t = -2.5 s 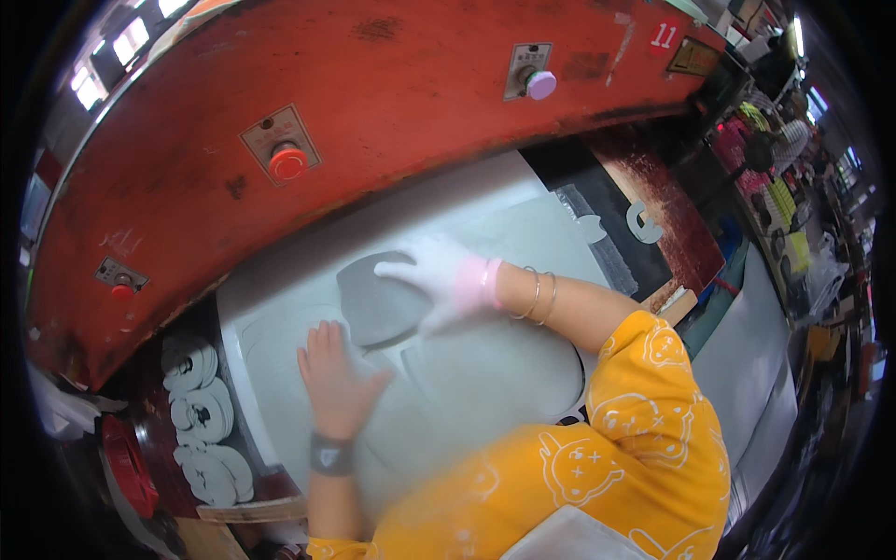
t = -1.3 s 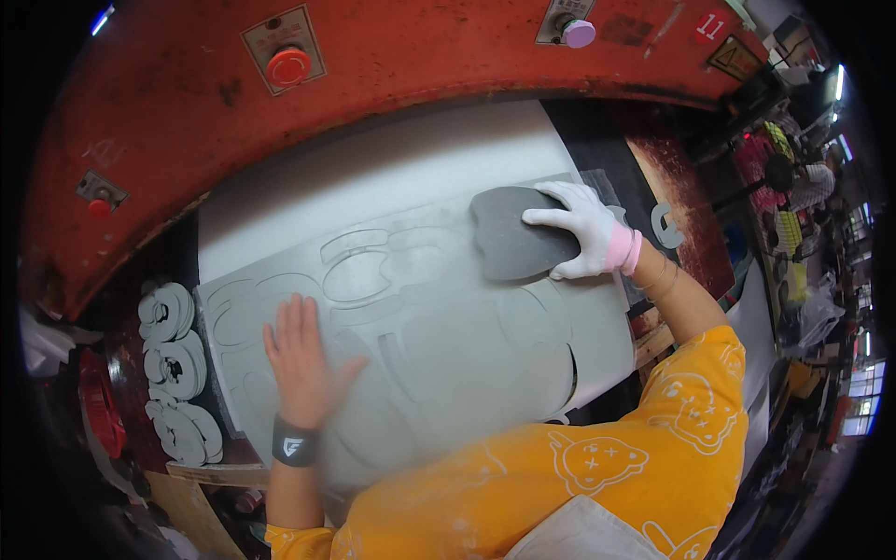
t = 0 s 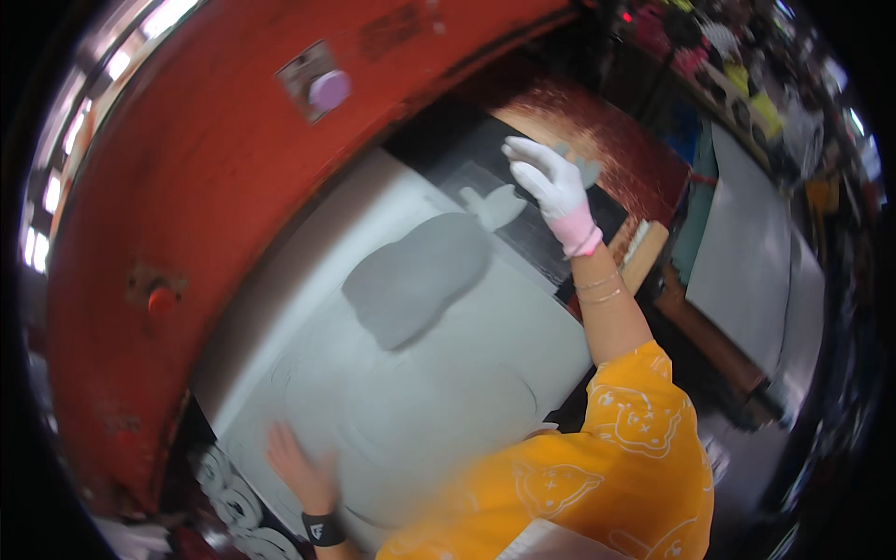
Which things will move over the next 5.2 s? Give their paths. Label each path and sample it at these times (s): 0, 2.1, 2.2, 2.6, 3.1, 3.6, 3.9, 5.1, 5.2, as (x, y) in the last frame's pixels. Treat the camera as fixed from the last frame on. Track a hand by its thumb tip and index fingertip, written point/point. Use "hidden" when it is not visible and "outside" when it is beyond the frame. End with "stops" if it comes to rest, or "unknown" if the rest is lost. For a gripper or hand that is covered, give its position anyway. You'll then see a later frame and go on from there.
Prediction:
dark gray sole-shaped pad: (416, 277) (412, 266) (412, 265) (410, 267) (407, 277) (398, 274) (404, 263) (401, 273) (399, 273)
left hand: (329, 451)/(282, 424) (438, 300)/(420, 218) (439, 300)/(420, 218) (449, 299)/(418, 222) (423, 328)/(344, 279) (357, 383)/(307, 354) (364, 376)/(321, 349) (361, 382)/(316, 357) (362, 381)/(317, 356)
right hand: (513, 169)/(508, 144) (499, 310)/(470, 256) (497, 306)/(470, 249) (501, 304)/(474, 239) (506, 273)/(479, 214) (440, 302)/(378, 253) (449, 296)/(383, 244) (443, 288)/(384, 250) (440, 294)/(378, 255)

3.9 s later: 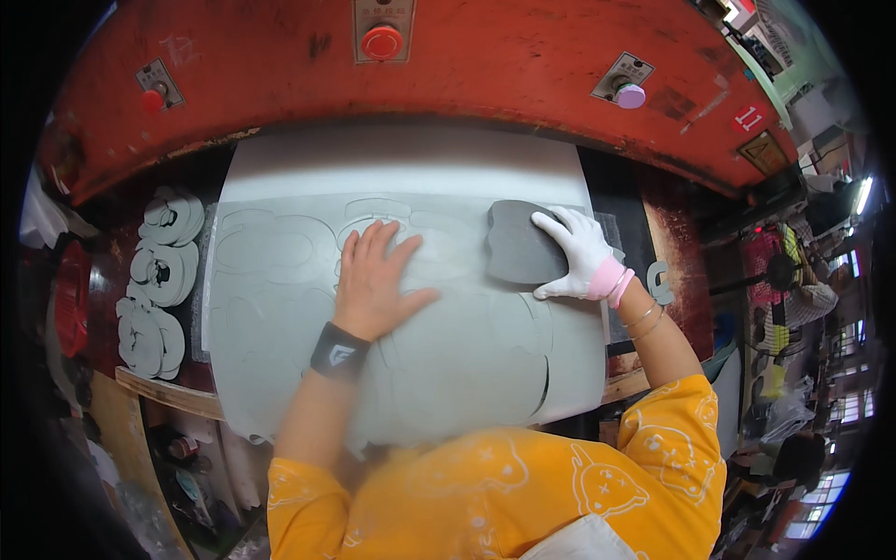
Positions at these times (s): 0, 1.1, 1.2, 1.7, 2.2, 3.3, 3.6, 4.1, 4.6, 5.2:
dark gray sole-shaped pad: (542, 244) (538, 248) (536, 247) (538, 243) (535, 245) (536, 245) (536, 245) (540, 236) (550, 195) (558, 206)
large gray die-cut sheet: (409, 319) (409, 319) (409, 319) (409, 319) (409, 319) (409, 319) (409, 319) (399, 322) (392, 333) (434, 335)
left hand: (430, 292)/(415, 239) (420, 294)/(407, 241) (423, 294)/(409, 241) (430, 297)/(415, 242) (426, 295)/(412, 243) (364, 280)/(361, 229) (400, 279)/(404, 220) (444, 301)/(430, 238) (471, 329)/(446, 263) (448, 321)/(438, 253)
right hand: (541, 293)/(537, 217) (549, 284)/(538, 222) (542, 286)/(531, 221) (546, 290)/(530, 227) (549, 286)/(542, 222) (701, 331)/(709, 307) (586, 291)/(608, 238) (555, 278)/(551, 209) (542, 229)/(547, 183) (499, 254)/(499, 227)

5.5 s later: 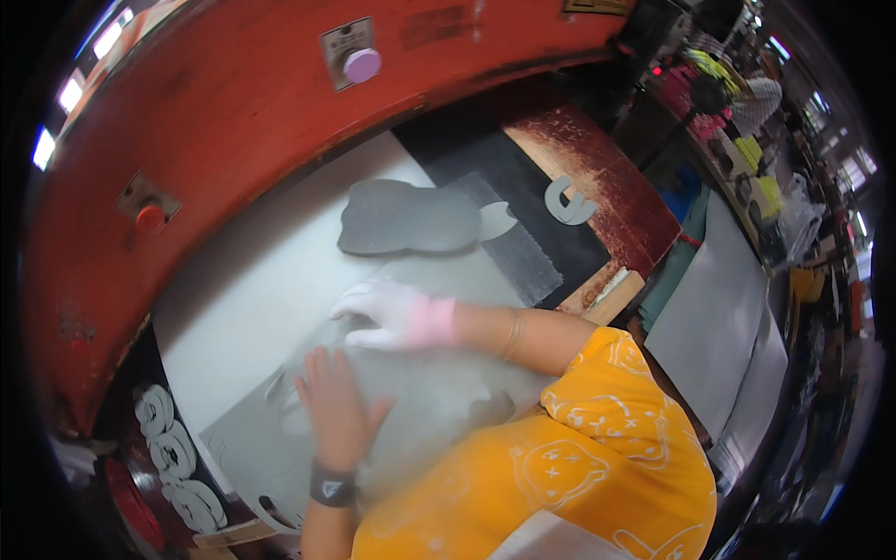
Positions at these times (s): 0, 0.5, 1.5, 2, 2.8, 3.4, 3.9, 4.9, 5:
large gray die-cut sheet: (392, 392) (396, 389) (341, 435) (331, 430) (330, 431) (303, 447) (326, 432) (355, 417) (355, 417)
bunch of gray U-shaped cutouts: hidden hidden (289, 395) (162, 440) (236, 453) (201, 455) (135, 487) (105, 464) (109, 414)
left hand: (386, 402)/(334, 352) (372, 422)/(329, 366) (287, 396)/(307, 396) (138, 466)/(152, 468) (287, 470)/(264, 431) (186, 457)/(204, 462) (108, 494)/(121, 497) unknown
right hand: (354, 339)/(341, 316) (352, 351)/(339, 333) (338, 399)/(295, 388) (348, 397)/(323, 390) (354, 393)/(322, 384) (300, 402)/(275, 394) (293, 465)/(261, 456) (322, 334)/(304, 310) (431, 314)/(416, 306)

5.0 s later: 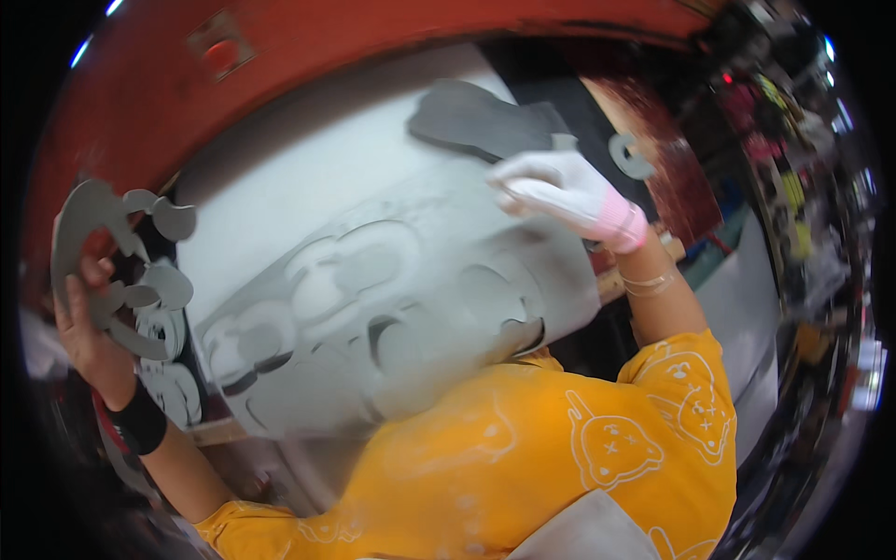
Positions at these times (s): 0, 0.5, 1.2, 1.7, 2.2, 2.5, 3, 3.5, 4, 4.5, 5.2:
large gray die-cut sheet: (399, 301) (416, 273) (446, 293) (446, 301) (449, 300) (433, 310) (431, 304) (437, 315) (426, 299) (437, 309) (411, 321)
bunch of gray U-shaped cutouts: (105, 259) (526, 336) (502, 347) (502, 351) (510, 335) (488, 278) (179, 160) (417, 353) (422, 343) (409, 311) (86, 338)
left hand: (77, 287)/(85, 247) (495, 360)/(544, 333) (482, 363)/(536, 317) (492, 356)/(526, 320) (499, 357)/(546, 319) (463, 272)/(478, 259) (129, 150)/(143, 140) (436, 387)/(478, 371) (448, 384)/(468, 348) (393, 314)/(405, 309) unknown
right hand: (512, 198)/(492, 192) (515, 364)/(500, 354) (524, 354)/(504, 343) (516, 363)/(504, 350) (535, 367)/(527, 372) (549, 353)/(535, 340) (553, 344)/(538, 334) (557, 366)/(540, 360) (542, 379)/(548, 369) (454, 361)/(447, 330) (449, 351)/(449, 341)

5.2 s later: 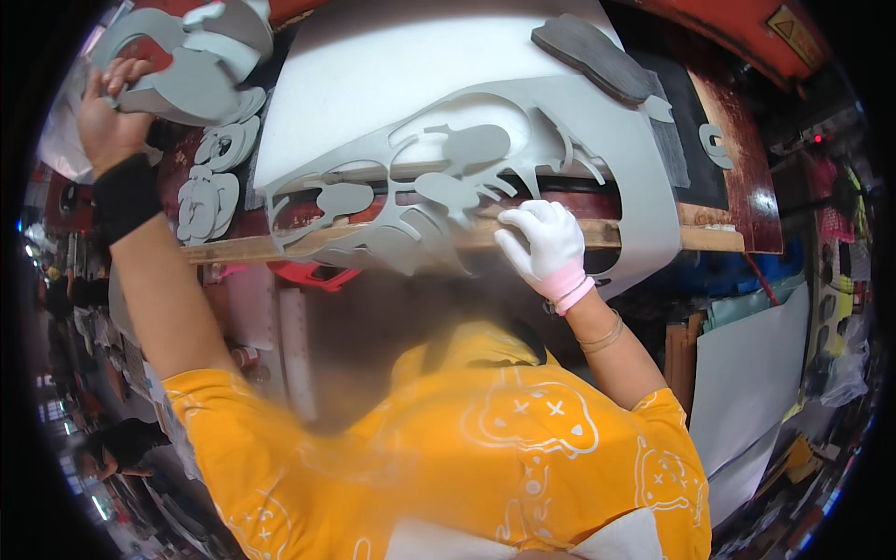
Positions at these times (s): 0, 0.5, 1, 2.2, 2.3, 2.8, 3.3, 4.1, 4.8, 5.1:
large gray die-cut sheet: (483, 182) (484, 181) (472, 190) (460, 198) (461, 196) (470, 205) (459, 202) (456, 196) (464, 191) (465, 190)
bunch of gray U-shaped cutouts: (175, 67) (399, 193) (404, 257) (310, 280) (347, 293) (342, 304) (354, 280) (337, 281) (322, 270) (324, 265)
left hand: (106, 57)/(112, 70) (439, 229)/(441, 182) (427, 311)/(430, 258) (342, 296)/(309, 266) (360, 296)/(332, 269) (372, 305)/(333, 282) (368, 278)/(334, 265) (354, 289)/(315, 261) (352, 318)/(355, 274) (356, 319)/(356, 288)
right hand: (505, 234)/(509, 221) (490, 293)/(496, 262) (444, 284)/(441, 296) (435, 297)/(427, 272) (424, 307)/(415, 280) (410, 301)/(410, 298) (423, 299)/(408, 285) (378, 298)/(371, 272) (365, 276)/(360, 281) (378, 253)/(365, 261)

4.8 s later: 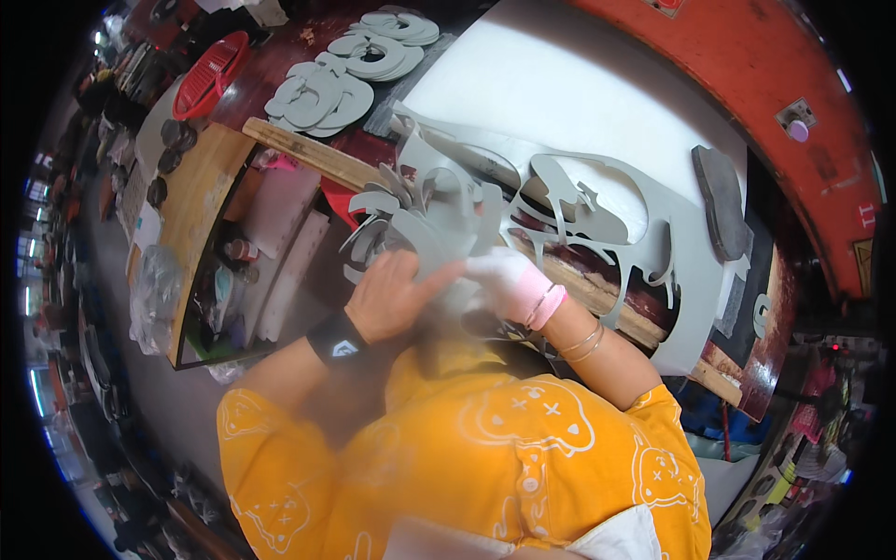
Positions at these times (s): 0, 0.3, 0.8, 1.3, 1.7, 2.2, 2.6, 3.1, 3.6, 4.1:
large gray die-cut sheet: (560, 235) (558, 234) (561, 231) (551, 219) (551, 235) stops
bunch of gray U-shaped cutouts: (420, 238) (431, 237) (297, 84) outside outside outside outside (507, 1) outside (523, 10)
left hand: (417, 295)/(458, 264) (428, 302)/(458, 280) (260, 64)/(253, 31) outside outside outside outside outside outside (498, 3)/outside
right hand: (461, 269)/(450, 270) (483, 255)/(464, 254) (457, 275)/(447, 276) (507, 288)/(475, 266) (482, 1)/outside outside (508, 59)/(503, 19) (561, 56)/(536, 38) (557, 68)/(548, 45) (561, 33)/(543, 24)

